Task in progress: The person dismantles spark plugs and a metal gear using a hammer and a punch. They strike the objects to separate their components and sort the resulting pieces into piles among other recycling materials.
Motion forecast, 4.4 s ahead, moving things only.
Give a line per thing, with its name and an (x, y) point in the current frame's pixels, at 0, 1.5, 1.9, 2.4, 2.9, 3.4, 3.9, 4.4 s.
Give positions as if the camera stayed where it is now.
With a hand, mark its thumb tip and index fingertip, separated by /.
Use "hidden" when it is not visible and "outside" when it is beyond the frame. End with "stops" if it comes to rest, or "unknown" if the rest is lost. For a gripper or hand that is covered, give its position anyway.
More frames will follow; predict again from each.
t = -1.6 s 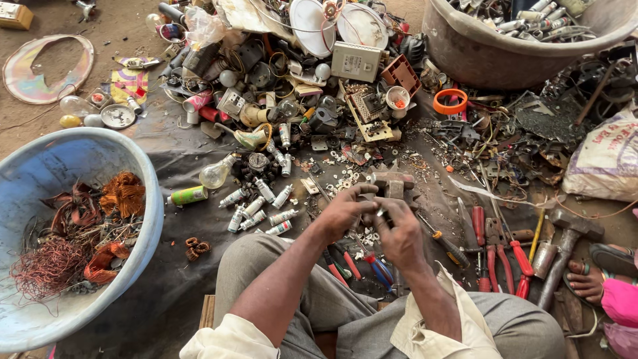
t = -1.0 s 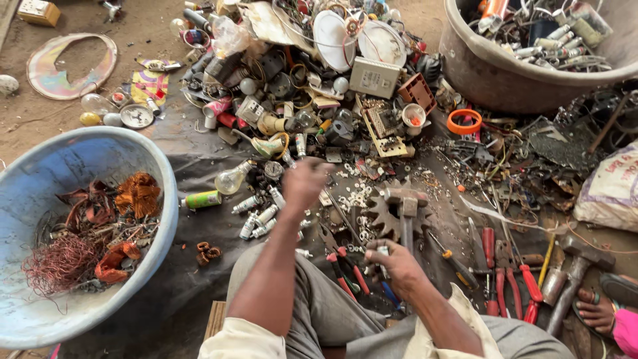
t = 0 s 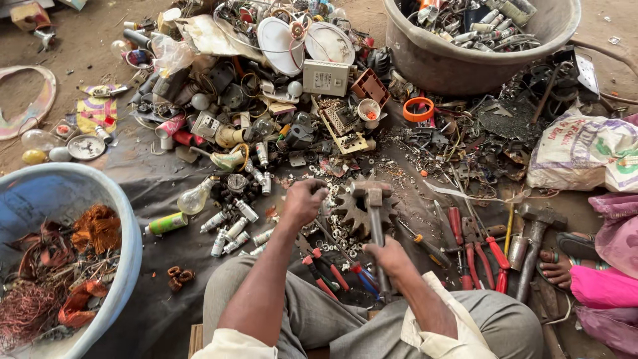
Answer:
metal-handled hammer: (375, 207) (368, 195) (488, 217) (486, 177) (412, 173) (396, 181) (406, 178) (396, 185)
small silver cylindrical plug: (321, 192) (344, 196) (350, 195) (349, 192) (350, 193) (352, 194) (354, 198) (353, 192)
left hand: (325, 190)/(327, 184) (335, 203)/(340, 201) (335, 202)/(342, 200) (338, 199)/(344, 194) stops
right hand: (364, 246)/(376, 240) (370, 228)/(378, 235) (465, 250)/(452, 226) (459, 223)/(437, 216) (414, 211)/(407, 220) (402, 226)/(393, 228) (412, 227)/(405, 228) (403, 220)/(400, 238)

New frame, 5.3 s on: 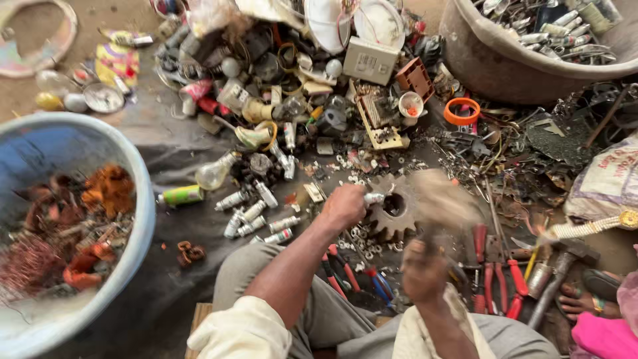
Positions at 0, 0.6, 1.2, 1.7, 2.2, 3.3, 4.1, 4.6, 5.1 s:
metal-handled hammer: (436, 211) (476, 202) (401, 210) (421, 205) (404, 212) (409, 210) (406, 226) (416, 221) (416, 221)
small silver cylindrical plug: (374, 198) (380, 197) (376, 200) (374, 198) (375, 203) (375, 206) (372, 197) (382, 214) (373, 216)
left hand: (358, 203)/(367, 195) (366, 200)/(372, 190) (362, 201)/(372, 191) (360, 206)/(371, 197) (361, 206)/(363, 203) (362, 205)/(365, 198) (367, 203)/(365, 199) (385, 208)/(374, 208) (384, 198)/(367, 217)
right hand: (404, 244)/(407, 245) (464, 234)/(450, 232) (409, 238)/(411, 247) (408, 241)/(411, 250) (410, 241)/(410, 251) (406, 237)/(408, 254) (393, 252)/(399, 267) (381, 226)/(379, 218) (372, 226)/(376, 224)

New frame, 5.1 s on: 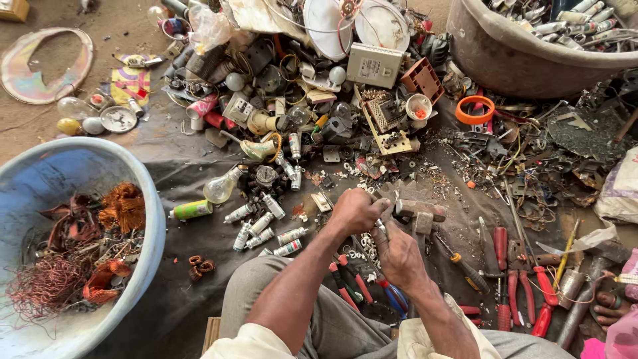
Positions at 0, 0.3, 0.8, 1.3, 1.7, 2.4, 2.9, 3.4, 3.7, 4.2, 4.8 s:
metal-handled hammer: (423, 223) (423, 223) (418, 226) (447, 200) (439, 202) (426, 209) (422, 205) (416, 227) (413, 223) stops
small silver cylindrical plug: (378, 219) (378, 224) (379, 200) (380, 203) (378, 205) (385, 205) (379, 205) (366, 189) (362, 174) (351, 164) (342, 167)
dark round scrap part: hidden hidden hidden hidden hidden hidden hidden hidden hidden (407, 158) (396, 231)
left hand: (390, 200)/(373, 220) (388, 203)/(377, 217) (373, 188)/(367, 192) (377, 208)/(365, 211) (365, 215)/(363, 219) (369, 208)/(369, 210) (370, 208)/(371, 206) (371, 196)/(367, 183) (376, 180)/(361, 165) (358, 167)/(354, 156) (358, 168)/(342, 158)
right hand: (377, 229)/(381, 227) (379, 230)/(380, 228) (412, 245)/(409, 254) (431, 236)/(432, 236) (425, 237)/(432, 233) (413, 236)/(429, 232) (417, 237)/(411, 243) (396, 250)/(400, 259) (436, 218)/(443, 215) (410, 162)/(412, 156) (405, 212)/(392, 213)

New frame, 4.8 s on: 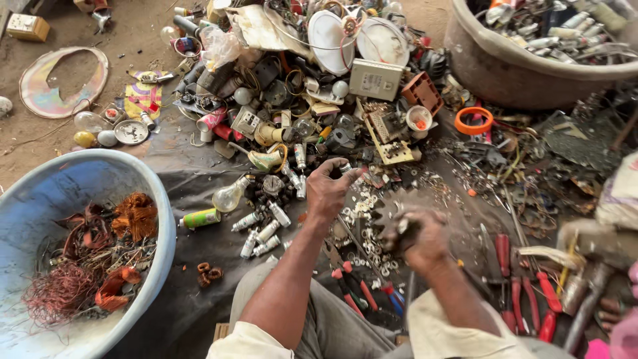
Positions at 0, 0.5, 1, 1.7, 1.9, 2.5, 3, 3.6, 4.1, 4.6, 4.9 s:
small silver cylindrical plug: (347, 170) (357, 202) (376, 212) (392, 230) (371, 228) (360, 210) (368, 199) (359, 190) (337, 181) (327, 177) (327, 175)
dark round scrap part: (402, 231) (369, 234) (375, 249) (379, 265) (372, 263) (366, 246) (367, 237) hidden hidden hidden hidden
green-handled punch tool: (352, 283) (352, 283) (352, 283) (352, 283) (352, 283) (352, 283) (352, 283) (352, 283) (352, 283) (352, 283) (341, 276)
left hand: (363, 170)/(347, 161) (377, 207)/(360, 196) (393, 221)/(376, 205) (404, 233)/(390, 212) (391, 226)/(380, 214) (376, 208)/(364, 204) (375, 207)/(371, 190) (372, 194)/(361, 185) (355, 183)/(343, 174) (342, 177)/(332, 165) (342, 176)/(334, 168)
right hand: (410, 213)/(398, 214) (370, 225)/(368, 215) (387, 233)/(381, 225) (385, 242)/(383, 231) (381, 249)/(383, 235) (370, 231)/(367, 220) (373, 220)/(366, 211) (376, 229)/(375, 216) (366, 268)/(361, 265) (396, 259)/(393, 251) (348, 294)/(352, 293)

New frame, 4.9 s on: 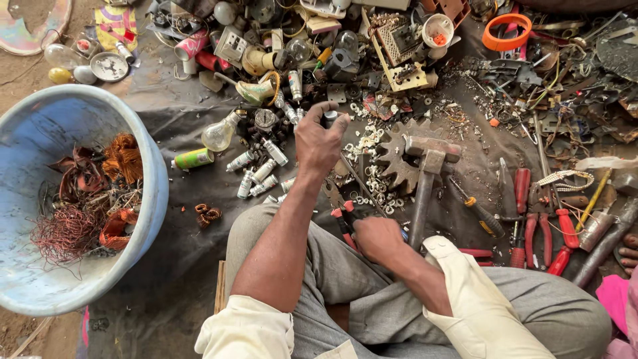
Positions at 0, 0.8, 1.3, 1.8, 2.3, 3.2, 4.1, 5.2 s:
small silver cylindrical plug: (330, 117) (339, 131) (352, 140) (349, 139) (335, 134) (355, 142) (367, 150) (365, 154)
green-handled punch tool: (353, 221) (387, 173) (373, 168) (375, 161) (369, 161) (368, 159) (374, 166) (375, 163)
left hand: (346, 117)/(338, 109) (347, 111)/(343, 112) (357, 118)/(349, 125) (350, 116)/(343, 120) (331, 103)/(332, 98) (356, 126)/(362, 112) (371, 123)/(375, 113) (376, 132)/(356, 152)
right hand: (360, 238)/(365, 237) (373, 175)/(378, 168) (366, 174)/(370, 164) (367, 166)/(367, 166) (363, 171)/(363, 159) (364, 175)/(369, 164) (366, 167)/(361, 174) (372, 168)/(380, 179)

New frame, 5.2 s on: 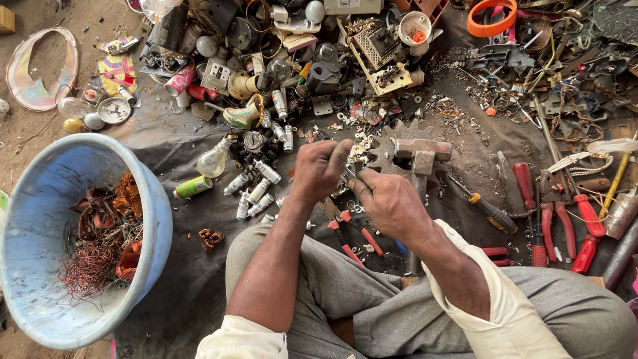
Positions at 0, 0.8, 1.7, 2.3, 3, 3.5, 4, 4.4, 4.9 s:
small silver cylindrical plug: (345, 168) (345, 170) (343, 170) (326, 149) (302, 149) (300, 135) (317, 146) (286, 135) (294, 117)
green-handled punch tool: (353, 177) (358, 190) (354, 187) (371, 178) (347, 184) (338, 168) (340, 170) (336, 199) (357, 185)
left hand: (351, 144)/(336, 166) (342, 137)/(338, 161) (337, 136)/(339, 163) (348, 145)/(335, 141) (292, 108)/(298, 124) (286, 98)/(295, 113) (313, 105)/(314, 127) (271, 99)/(285, 110) (298, 85)/(287, 86)
right hand: (351, 183)/(363, 192) (348, 184)/(351, 190) (348, 185)/(352, 188) (377, 178)/(379, 180) (344, 184)/(342, 171) (336, 183)/(339, 164) (338, 185)/(343, 162) (350, 201)/(342, 190) (349, 191)/(351, 168)

